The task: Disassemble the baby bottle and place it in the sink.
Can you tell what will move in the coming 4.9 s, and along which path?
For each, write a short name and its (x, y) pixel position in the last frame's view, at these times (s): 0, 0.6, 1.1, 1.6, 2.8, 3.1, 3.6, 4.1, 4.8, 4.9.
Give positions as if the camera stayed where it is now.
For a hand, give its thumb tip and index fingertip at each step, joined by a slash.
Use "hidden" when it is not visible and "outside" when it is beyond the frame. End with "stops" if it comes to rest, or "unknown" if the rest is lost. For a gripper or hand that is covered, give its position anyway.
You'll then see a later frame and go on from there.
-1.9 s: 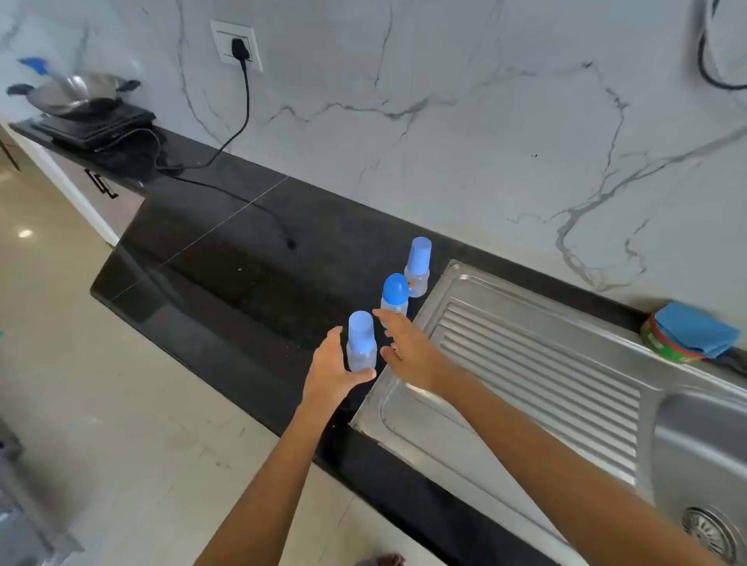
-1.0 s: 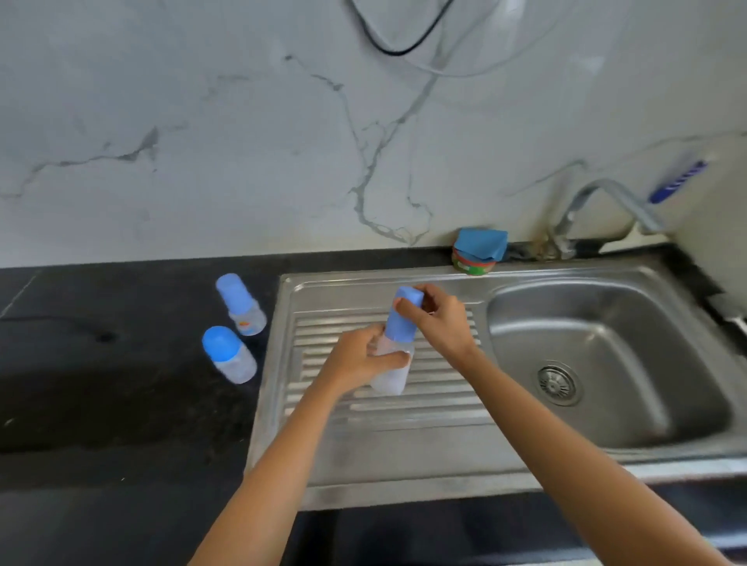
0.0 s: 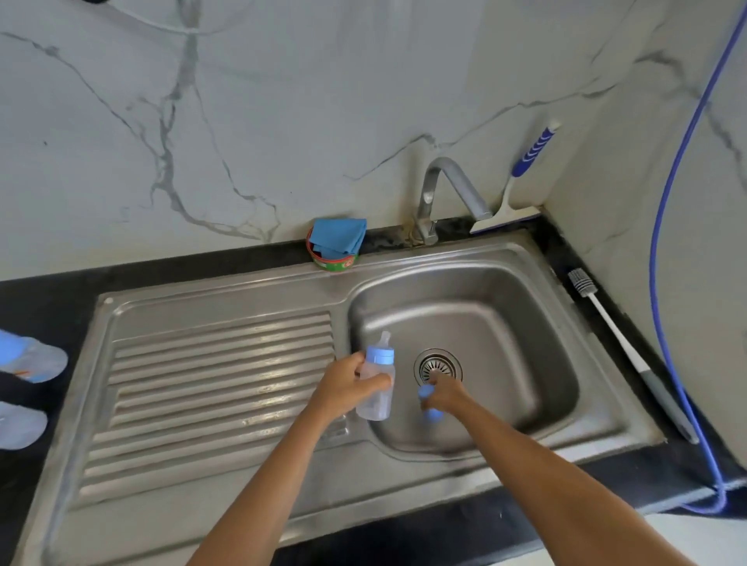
tall clear baby bottle body: (375, 392) (393, 382) (406, 362) (412, 369) (413, 374) (413, 386) hidden hidden hidden hidden
light blue bottle cap: (431, 403) (396, 362) (396, 362) (396, 362) (396, 362) (396, 362) (396, 362) (396, 362) hidden hidden
blue screw ring: (379, 355) (410, 357) (424, 338) (427, 344) (429, 426) stops
clear bottle nipple: (384, 338) hidden hidden hidden (432, 346) hidden hidden hidden hidden hidden
left hand: (390, 381)/(384, 372) (413, 371)/(400, 373) (410, 338)/(428, 358) (416, 345)/(431, 365) (426, 370)/(415, 352) (425, 394)/(412, 370) (402, 407)/(384, 387) (358, 350)/(340, 337) outside outside
right hand: (422, 410)/(428, 394) (394, 343)/(416, 352) (434, 345)/(412, 333) (432, 342)/(418, 338) (434, 347)/(431, 345) (456, 329)/(457, 332) (457, 394)/(452, 393) (369, 330)/(368, 337) (47, 409)/(34, 412) (5, 415)/(5, 405)

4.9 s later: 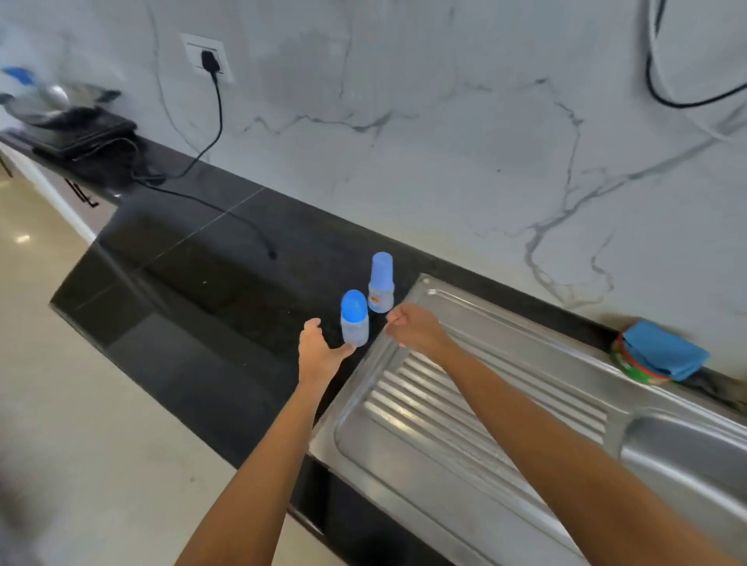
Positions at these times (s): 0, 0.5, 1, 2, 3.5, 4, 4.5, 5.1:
clear baby bottle body: (355, 331) (358, 327) (480, 382) (739, 519) outside outside (722, 537) outside
deep blue domed cap: (354, 306) (363, 306) (498, 333) outside outside stops
sky blue screw ring: hidden hidden (499, 348) outside outside outside outside outside
left hand: (353, 346)/(318, 320) (372, 332)/(355, 316) (494, 369)/(488, 372) outside outside outside (745, 534)/(715, 521) outside
right hand: (388, 330)/(389, 324) (358, 315)/(367, 292) (477, 333)/(484, 340) outside outside outside outside outside

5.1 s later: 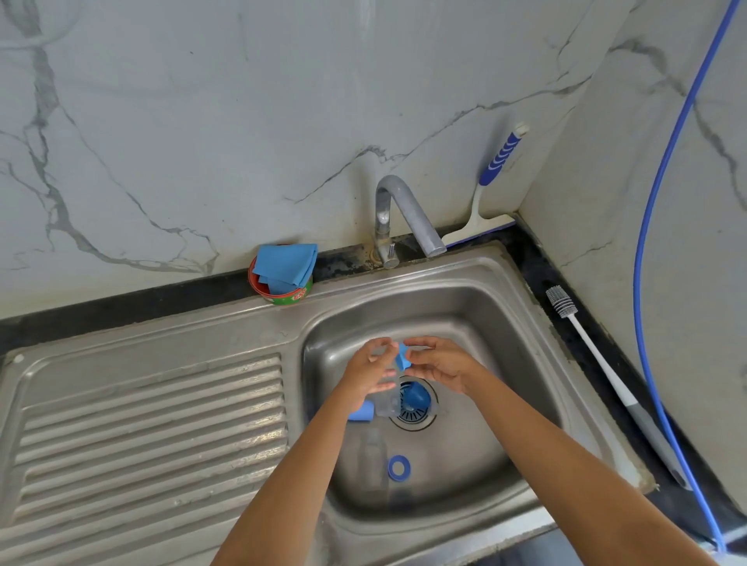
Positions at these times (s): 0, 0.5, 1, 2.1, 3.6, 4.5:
sky blue screw ring: (402, 357) (390, 363) (384, 361) (397, 334) (420, 369) (420, 369)
left hand: (399, 343)/(395, 344) (397, 363)/(399, 359) (399, 360)/(396, 350) (371, 335)/(381, 343) outside outside
right hand: (404, 358)/(401, 346) (398, 360)/(396, 357) (396, 361)/(387, 360) (388, 345)/(386, 347) outside outside

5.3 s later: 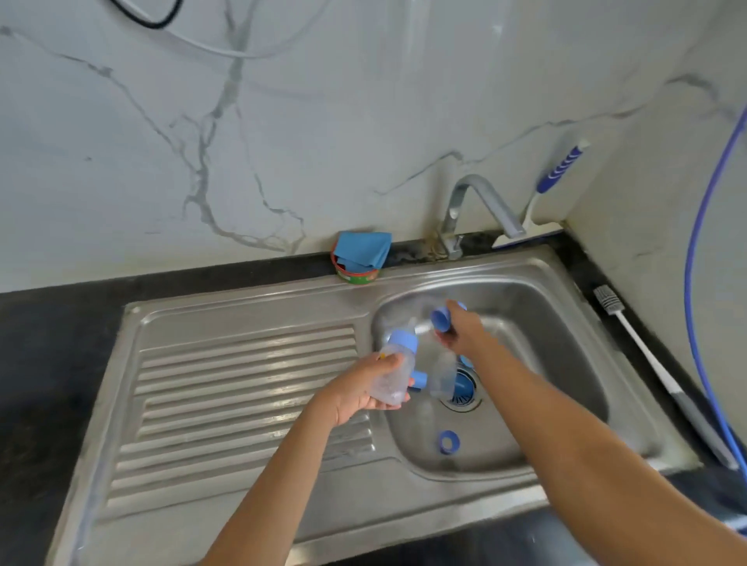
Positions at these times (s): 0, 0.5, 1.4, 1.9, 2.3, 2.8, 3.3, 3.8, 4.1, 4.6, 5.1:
printed baby bottle body: (391, 376) (415, 352) (429, 347) (406, 342) (397, 340) (418, 373) stops
light blue bottle cap: (444, 317) (477, 379) stops
light blue screw ring: (402, 340) (430, 330) (458, 315) (461, 314) (464, 323) (444, 317) (443, 313) (476, 339) (468, 348) (471, 354) (471, 354)
clear bottle nipple: (410, 323) (439, 317) hidden hidden hidden hidden (440, 322) hidden hidden hidden (422, 354)
left hand: (406, 359)/(407, 366) (448, 347)/(428, 344) (456, 318)/(457, 326) (430, 315)/(419, 330) (411, 311)/(396, 338) (442, 314)/(450, 320) (443, 311)/(447, 315) (408, 332)/(403, 340) (406, 341)/(400, 348) (427, 355)/(428, 361) (422, 373)/(423, 376)
right hand: (444, 307)/(444, 317) (443, 297)/(438, 332) (449, 303)/(454, 312) (462, 308)/(461, 307) (468, 317)/(477, 315) (450, 312)/(453, 308) (445, 311)/(441, 320) (479, 324)/(483, 336) (476, 346)/(476, 351) (471, 371)/(471, 372) (474, 391)/(473, 392)

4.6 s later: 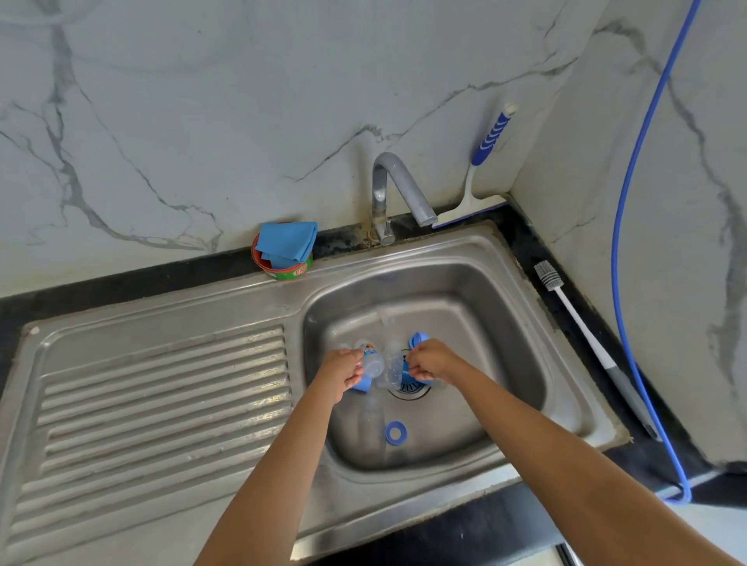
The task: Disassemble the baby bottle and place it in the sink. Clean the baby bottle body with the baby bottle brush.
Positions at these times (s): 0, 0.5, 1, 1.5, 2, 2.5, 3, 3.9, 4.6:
clear baby bottle body: (392, 366) (392, 366) (392, 366) (388, 363) (385, 317) (377, 312) (375, 313) (375, 316) (379, 317)
left hand: (363, 350)/(363, 357) (359, 369)/(359, 373) (384, 351)/(383, 351) (376, 349)/(374, 350) (387, 310)/(383, 317) (387, 314)/(372, 310) (386, 315)/(373, 310) (386, 318)/(370, 313) (391, 319)/(378, 314)
right hand: (411, 362)/(410, 363) (416, 382)/(414, 383) (394, 379)/(403, 352) (385, 380)/(391, 343) (395, 329)/(396, 297) (383, 251)/(388, 225) (385, 240)/(387, 225) stops

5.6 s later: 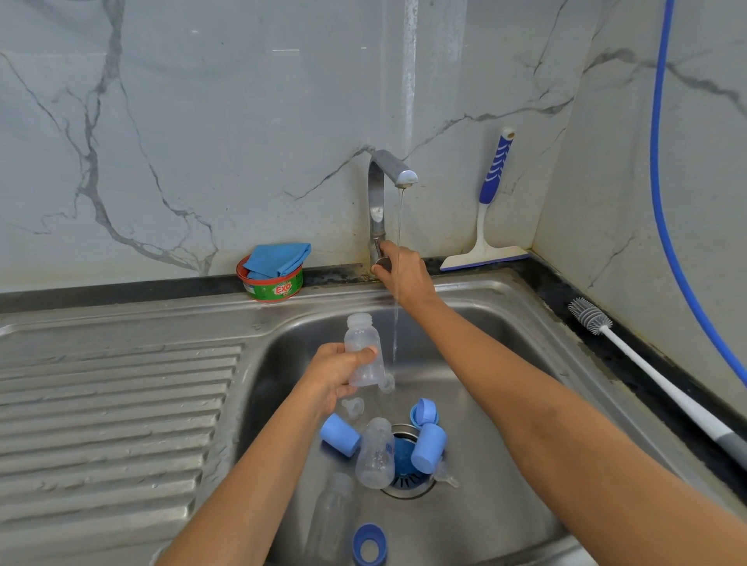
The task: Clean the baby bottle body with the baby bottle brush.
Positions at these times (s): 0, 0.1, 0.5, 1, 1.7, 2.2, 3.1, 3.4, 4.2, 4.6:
clear baby bottle body: (364, 351) (365, 351) (366, 351) (370, 354) (408, 373) (361, 370) (358, 377) (355, 373) (382, 314) (396, 290)
grey and white bottle brush: (693, 406) (693, 406) (693, 406) (693, 406) (693, 406) (560, 332) (528, 356) (497, 340) (509, 382) (513, 378)
left hand: (376, 350)/(361, 348) (377, 350)/(362, 347) (378, 351)/(362, 349) (382, 353)/(368, 352) (426, 374)/(404, 372) (378, 368)/(360, 368) (373, 377)/(359, 376) (370, 373)/(354, 372) (377, 295)/(386, 314) (396, 278)/(392, 295)
right hand: (377, 263)/(381, 243) (377, 263)/(381, 242) (377, 263)/(380, 244) (389, 267)/(396, 249) (618, 336)/(642, 329) (536, 309)/(530, 293) (482, 322)/(474, 306) (452, 310)/(445, 300) (472, 335)/(474, 330) (480, 332)/(483, 328)

